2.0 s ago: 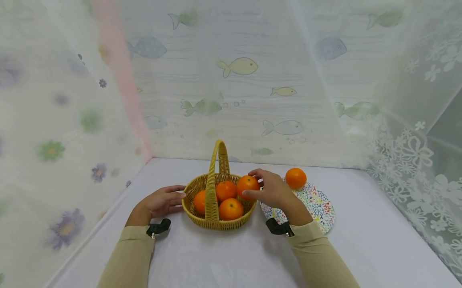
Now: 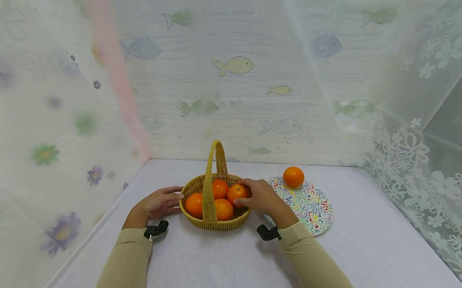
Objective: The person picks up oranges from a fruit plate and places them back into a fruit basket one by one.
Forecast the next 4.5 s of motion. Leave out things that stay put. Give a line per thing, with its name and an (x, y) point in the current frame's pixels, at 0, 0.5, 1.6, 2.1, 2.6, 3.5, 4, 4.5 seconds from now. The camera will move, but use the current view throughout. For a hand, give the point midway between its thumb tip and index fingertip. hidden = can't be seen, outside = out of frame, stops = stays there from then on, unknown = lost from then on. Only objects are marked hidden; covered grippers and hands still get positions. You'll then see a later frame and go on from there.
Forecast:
right hand: (234, 192) (234, 192) (254, 179) (270, 176) (286, 170) (290, 175) stops

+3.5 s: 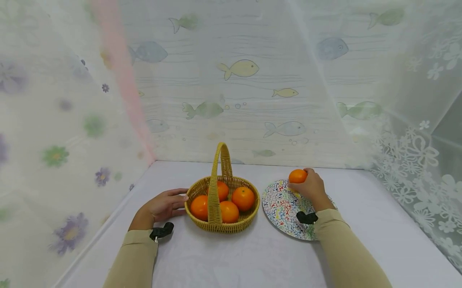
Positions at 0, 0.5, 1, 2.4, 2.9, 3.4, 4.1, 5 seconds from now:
orange: (298, 178) (298, 178) (297, 177) (279, 174) (266, 175) (249, 178) (240, 180) (229, 187)
right hand: (295, 177) (294, 176) (293, 175) (274, 171) (262, 173) (247, 177) (238, 179) (228, 188)

